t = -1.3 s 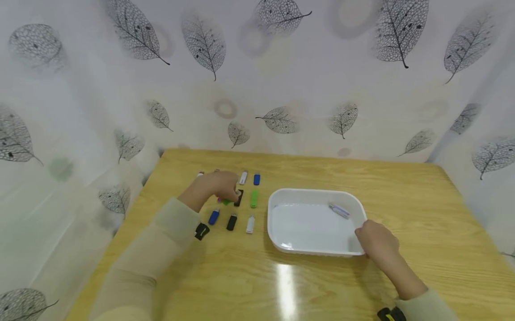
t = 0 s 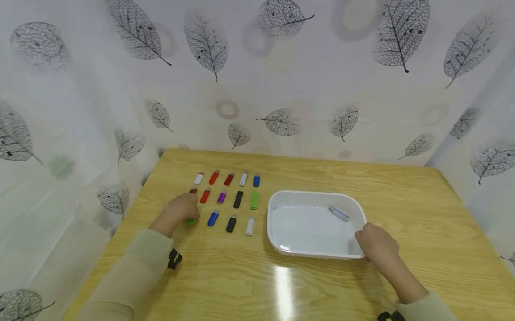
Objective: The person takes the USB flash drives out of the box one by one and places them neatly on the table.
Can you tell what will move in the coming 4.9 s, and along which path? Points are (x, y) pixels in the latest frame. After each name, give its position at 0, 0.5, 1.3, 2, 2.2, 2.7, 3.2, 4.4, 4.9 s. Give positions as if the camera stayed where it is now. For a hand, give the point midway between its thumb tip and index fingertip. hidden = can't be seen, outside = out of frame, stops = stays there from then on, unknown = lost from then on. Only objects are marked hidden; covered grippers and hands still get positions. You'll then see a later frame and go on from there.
white and silver USB flash drive: (340, 214) (340, 214) (340, 214) (340, 214) (340, 214) (340, 214) (340, 214) (332, 224) (322, 221)
left hand: (195, 215) (197, 214) (220, 203) (251, 201) (260, 201) (280, 203) (303, 210) (333, 218) (315, 225)

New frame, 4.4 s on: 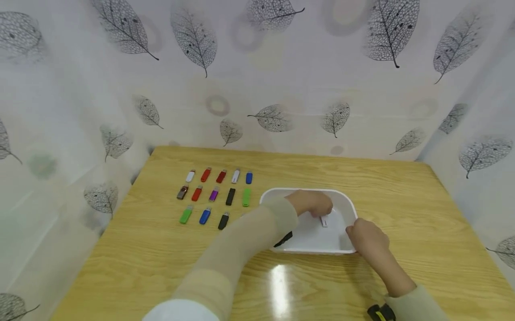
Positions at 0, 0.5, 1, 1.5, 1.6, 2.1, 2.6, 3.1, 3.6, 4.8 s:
white and silver USB flash drive: (323, 220) (314, 217) (311, 218) (314, 219) (314, 220) (306, 210) (293, 208) (268, 205) (234, 209) (168, 215)
left hand: (325, 215) (307, 221) (311, 218) (307, 218) (307, 218) (303, 210) (289, 210) (261, 212) (227, 217) (167, 217)

